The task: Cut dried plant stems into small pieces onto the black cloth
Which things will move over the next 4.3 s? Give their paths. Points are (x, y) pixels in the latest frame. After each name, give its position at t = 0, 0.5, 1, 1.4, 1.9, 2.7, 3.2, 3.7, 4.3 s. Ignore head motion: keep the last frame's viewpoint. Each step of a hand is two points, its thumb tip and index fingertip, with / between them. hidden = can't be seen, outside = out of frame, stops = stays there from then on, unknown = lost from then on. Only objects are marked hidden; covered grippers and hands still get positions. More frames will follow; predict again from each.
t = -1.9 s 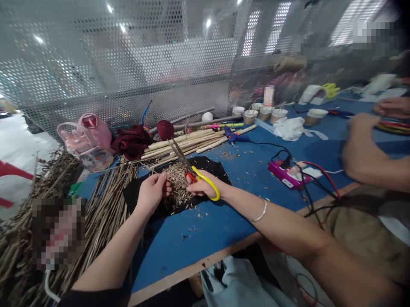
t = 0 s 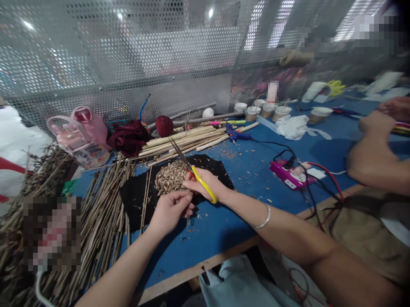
yellow-handled scissors: (192, 170) (189, 181) (194, 174) (192, 175) (188, 180) stops
thin dried plant stem: (188, 209) (175, 196) (175, 201) (173, 193) (178, 194) (178, 197) (178, 194) (179, 198) (177, 194)
left hand: (193, 195)/(195, 196) (177, 185)/(175, 187) (178, 185)/(177, 188) (174, 183)/(175, 186) (181, 186)/(179, 188) stops
right hand: (184, 184)/(189, 182) (184, 201)/(191, 182) (188, 190)/(196, 180) (188, 193)/(195, 184) (183, 205)/(188, 182) (182, 197)/(193, 188) (182, 203)/(190, 184) (183, 196)/(195, 188) (182, 201)/(192, 185)

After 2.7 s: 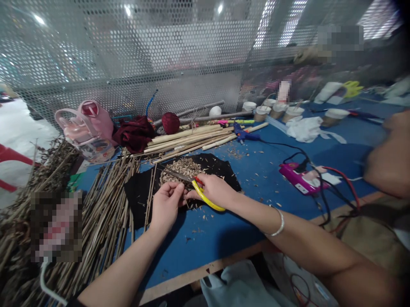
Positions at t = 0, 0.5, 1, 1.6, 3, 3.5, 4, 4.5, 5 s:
thin dried plant stem: (185, 197) (185, 194) (186, 197) (184, 193) (183, 190) stops
left hand: (185, 184)/(182, 187) (185, 184)/(184, 187) (186, 185)/(185, 186) (185, 184)/(185, 186) (184, 183)/(185, 188) (186, 184)/(186, 190) (185, 184)/(186, 183) (187, 185)/(189, 194) (187, 185)/(188, 188)

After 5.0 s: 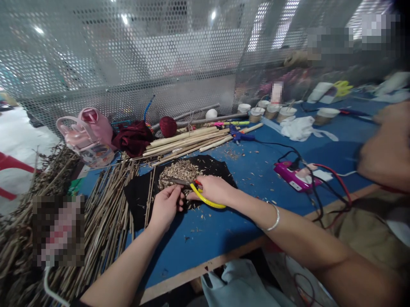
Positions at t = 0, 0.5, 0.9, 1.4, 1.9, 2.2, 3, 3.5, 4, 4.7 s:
left hand: (184, 186)/(186, 189) (182, 184)/(182, 188) (178, 183)/(181, 182) (182, 184)/(183, 192) (181, 183)/(182, 189) (182, 185)/(183, 189) (183, 186)/(184, 191) (182, 185)/(181, 190) (180, 183)/(180, 190) (192, 194)/(195, 196)
right hand: (187, 199)/(200, 190) (189, 201)/(196, 181) (188, 196)/(198, 184) (188, 202)/(196, 183) (187, 199)/(198, 187) (188, 195)/(200, 189) (187, 201)/(200, 187) (187, 203)/(195, 183) (184, 201)/(195, 186) (188, 192)/(194, 191)

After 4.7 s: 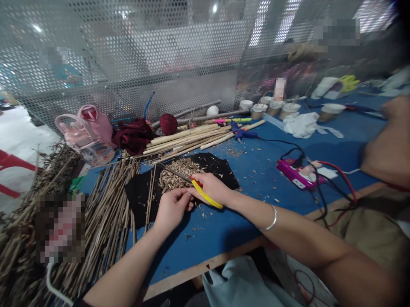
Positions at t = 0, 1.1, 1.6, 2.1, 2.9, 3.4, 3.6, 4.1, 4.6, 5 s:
yellow-handled scissors: (193, 182) (191, 181) (190, 184) (191, 182) (190, 181) (209, 149) (208, 156) stops
thin dried plant stem: (188, 192) (175, 182) (174, 181) (172, 183) (178, 183) hidden hidden hidden hidden hidden
slender brown dried stem: (151, 194) (151, 194) (151, 194) (151, 194) (151, 194) (145, 207) (154, 205) (161, 204) (149, 211) (148, 202)
thick dried plant stem: (133, 224) (133, 224) (133, 224) (133, 224) (133, 224) (133, 224) (133, 224) (133, 224) (133, 224) (125, 250)
left hand: (193, 192)/(196, 194) (178, 181)/(180, 184) (176, 181)/(179, 183) (176, 180)/(178, 183) (178, 184)/(179, 187) (152, 185)/(151, 182) (147, 182)/(146, 178) (156, 180)/(155, 183) (146, 191)/(141, 191) (140, 190)/(136, 188)
right hand: (189, 191)/(195, 190) (185, 203)/(193, 182) (184, 200)/(195, 188) (186, 204)/(194, 183) (185, 194)/(198, 185) (201, 156)/(209, 157) (201, 162)/(209, 162) (200, 166)/(208, 166) stops

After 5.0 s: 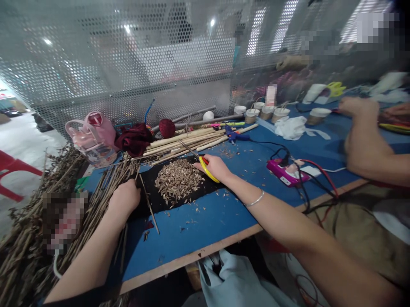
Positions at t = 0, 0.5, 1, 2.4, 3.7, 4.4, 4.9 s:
yellow-handled scissors: (201, 158) (194, 168) (192, 176) (189, 180) stops
thick dried plant stem: (125, 239) (180, 202) (189, 203) (198, 202) (198, 206) stops
left hand: (140, 187)/(136, 186) (181, 175)/(185, 173) (189, 184)/(187, 181) (186, 182)/(184, 185) (186, 182)/(189, 184) (186, 184)/(191, 190) (185, 183)/(188, 188)
right hand: (196, 165)/(204, 166) (188, 182)/(196, 174) (187, 192)/(193, 180) (182, 196)/(192, 185) (186, 190)/(197, 186) (187, 201)/(196, 182) (188, 192)/(197, 185)

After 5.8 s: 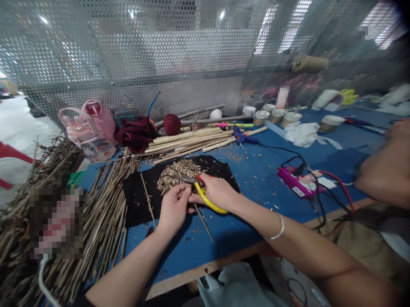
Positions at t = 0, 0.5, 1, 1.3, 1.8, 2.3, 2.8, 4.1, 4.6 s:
right hand: (191, 197)/(200, 184) (196, 191)/(201, 186) (191, 201)/(203, 187) (191, 206)/(201, 186) (190, 199)/(202, 191) (190, 204)/(201, 187) (188, 203)/(199, 187) (187, 202)/(198, 183) (187, 205)/(196, 182)

